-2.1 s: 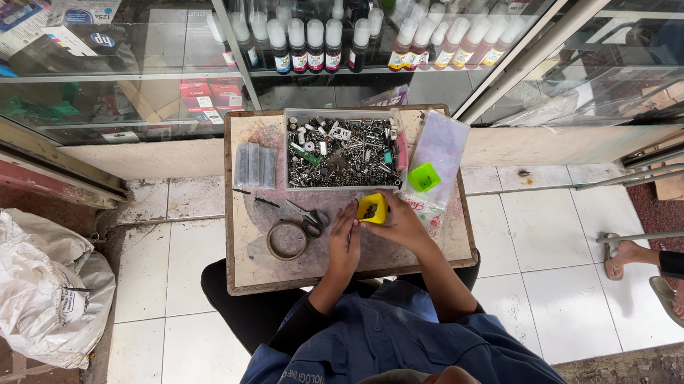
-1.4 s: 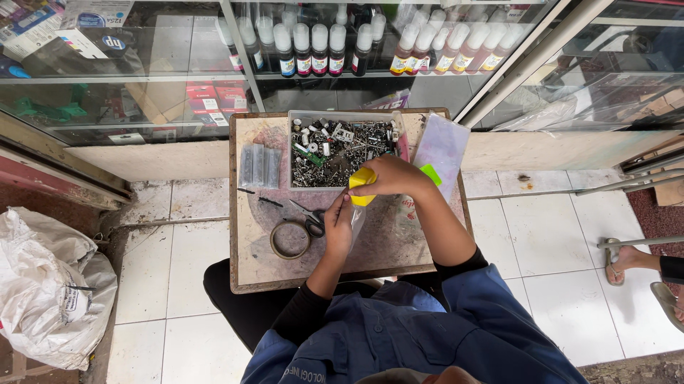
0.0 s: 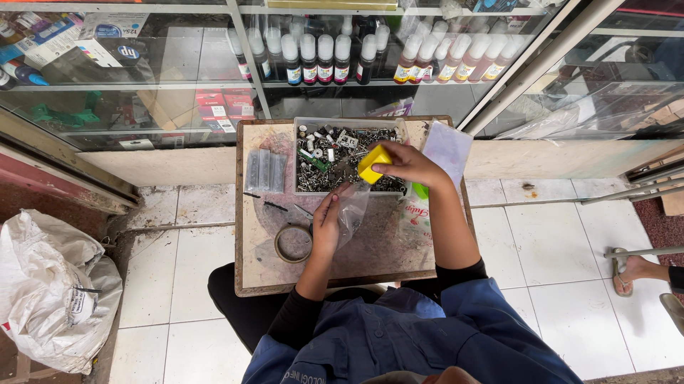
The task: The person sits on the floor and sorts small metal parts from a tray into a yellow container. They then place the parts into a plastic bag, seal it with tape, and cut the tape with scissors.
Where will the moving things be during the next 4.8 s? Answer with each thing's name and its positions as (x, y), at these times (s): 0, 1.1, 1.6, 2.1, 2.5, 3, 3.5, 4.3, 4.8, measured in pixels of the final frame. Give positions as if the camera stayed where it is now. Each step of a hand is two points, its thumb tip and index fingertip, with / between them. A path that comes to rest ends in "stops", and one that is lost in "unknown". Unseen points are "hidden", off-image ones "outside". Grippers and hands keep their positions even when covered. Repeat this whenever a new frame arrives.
clear plastic bag: (352, 209) (338, 194) (321, 196) (343, 202) (358, 187) (364, 188) (355, 206) (360, 234) (364, 249)
left hand: (337, 195)/(347, 184) (351, 205)/(349, 202) (327, 199)/(332, 197) (350, 207)/(352, 202) (345, 215)/(347, 210) (343, 214)/(344, 217) (347, 223)/(347, 217) (339, 220)/(345, 219) (352, 229)/(352, 220)
right hand: (372, 168)/(368, 150) (357, 209)/(351, 194) (351, 223)/(358, 227) (353, 231)/(350, 216) (354, 205)/(347, 198) (367, 198)/(363, 208) (360, 219)/(356, 212) (371, 227)/(372, 241) (371, 216)/(361, 207)

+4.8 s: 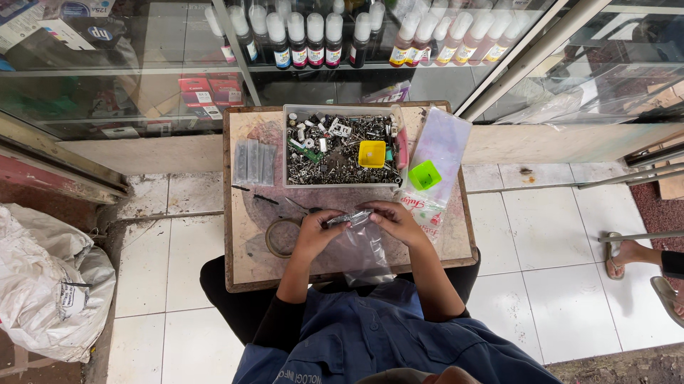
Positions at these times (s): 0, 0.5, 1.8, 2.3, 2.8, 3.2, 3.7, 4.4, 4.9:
clear plastic bag: (360, 243) (349, 236) (347, 208) (345, 212) (347, 219) stops
left hand: (347, 222)/(347, 213) (345, 228)/(344, 220) (340, 200)/(343, 193) (335, 232)/(338, 227) (339, 243)/(342, 234) (343, 253)/(345, 248) (344, 252)/(344, 245) (334, 239)/(334, 236) (340, 248)/(338, 240)
right hand: (367, 211)/(356, 201) (357, 227)/(353, 214) (358, 195)/(356, 186) (358, 230)/(358, 225) (358, 243)/(355, 235) (359, 251)/(359, 250) (359, 251)/(357, 242) (363, 235)/(362, 228) (359, 240)/(358, 232)

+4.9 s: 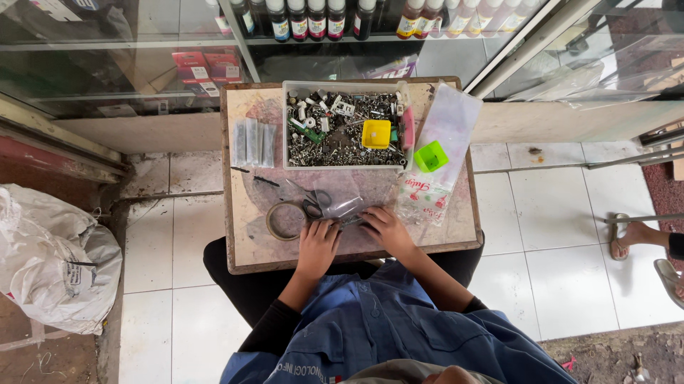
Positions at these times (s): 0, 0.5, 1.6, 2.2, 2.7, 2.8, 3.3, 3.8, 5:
left hand: (341, 232)/(339, 224) (336, 227)/(334, 220) (341, 227)/(341, 219) (340, 212)/(334, 210) (342, 218)/(345, 203) (351, 225)/(346, 205) (348, 228)/(343, 205) (351, 231)/(345, 206) (340, 218)/(342, 208)
right hand: (360, 224)/(360, 216) (357, 212)/(357, 210) (360, 220)/(360, 215) (364, 202)/(364, 198) (363, 202)/(363, 199) (365, 202)/(363, 193) (347, 221)/(346, 199) (351, 217)/(349, 196) (357, 211)/(356, 203)

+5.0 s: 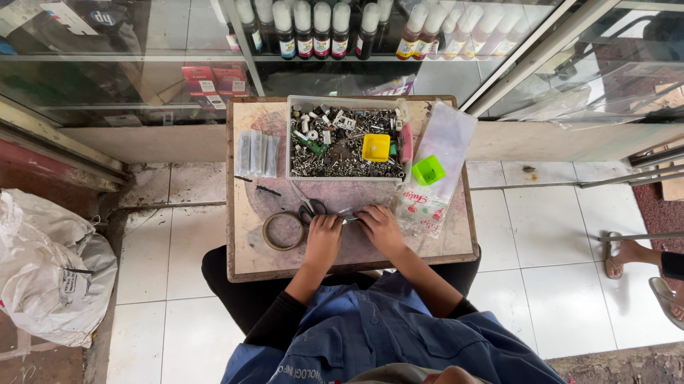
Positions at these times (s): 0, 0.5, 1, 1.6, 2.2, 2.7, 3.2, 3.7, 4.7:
roll of tape: (283, 230) (283, 230) (283, 230) (283, 230) (283, 230) (283, 230) (283, 230) (288, 223) (348, 205)
left hand: (339, 229)/(341, 219) (336, 229)/(337, 221) (331, 220)/(327, 216) (344, 236)/(340, 215) (337, 220)/(338, 210) (337, 218)/(339, 215) (328, 224)/(322, 215) (296, 235)/(293, 233) (343, 236)/(324, 208)
right hand: (356, 222)/(355, 214) (361, 221)/(357, 215) (358, 209)/(357, 204) (344, 226)/(340, 204) (354, 213)/(352, 207) (357, 220)/(358, 213) (367, 220)/(371, 219) (339, 220)/(338, 219) (361, 194)/(360, 186)

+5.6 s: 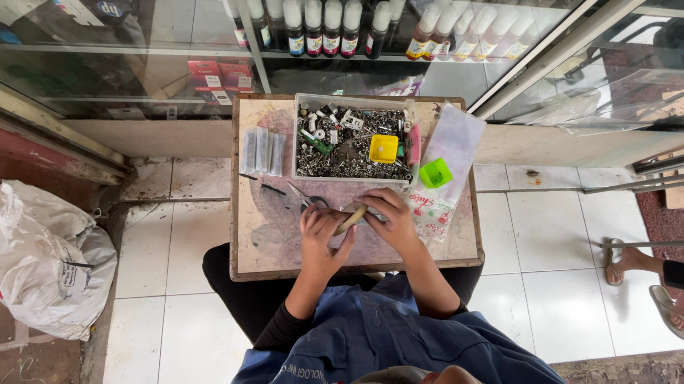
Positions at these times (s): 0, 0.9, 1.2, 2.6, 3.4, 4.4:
left hand: (354, 225)/(353, 218) (342, 223)/(338, 216) (345, 221)/(342, 214) (341, 229)/(337, 221) (343, 230)/(343, 234) (347, 231)/(339, 236)
right hand: (357, 210)/(355, 199) (365, 210)/(367, 203) (358, 210)/(357, 195) (359, 214)/(361, 203) (359, 224)/(357, 220) (357, 227)/(354, 222)

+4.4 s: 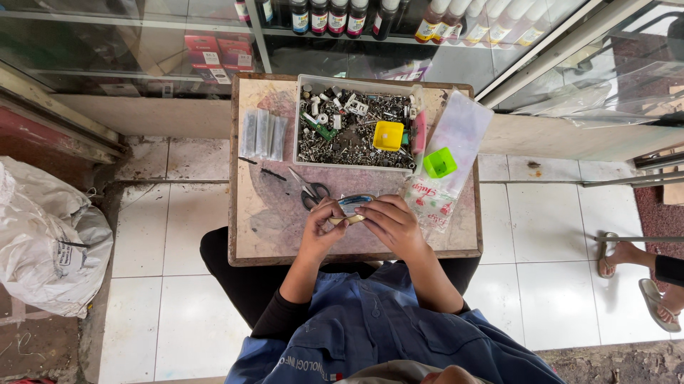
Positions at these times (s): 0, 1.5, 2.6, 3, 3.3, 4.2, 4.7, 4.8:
roll of tape: (353, 209) (354, 218) (359, 198) (354, 199) (334, 214) (301, 218) (299, 205) (303, 203)
black-handled scissors: (310, 191) (310, 191) (310, 191) (310, 191) (310, 191) (306, 191) (347, 209) (349, 225)
left hand: (349, 220)/(341, 225) (341, 222)/(341, 225) (333, 216)/(330, 215) (334, 219)/(331, 220) (309, 221)/(307, 222) (279, 224)/(279, 225) (280, 218)/(279, 217) (282, 217)/(282, 216)
right hand: (361, 217)/(358, 212) (361, 224)/(362, 217) (355, 213)/(353, 210) (350, 213)/(350, 208) (335, 217)/(333, 208) (310, 202)/(310, 181) (356, 220)/(349, 193) (351, 241)/(340, 219)

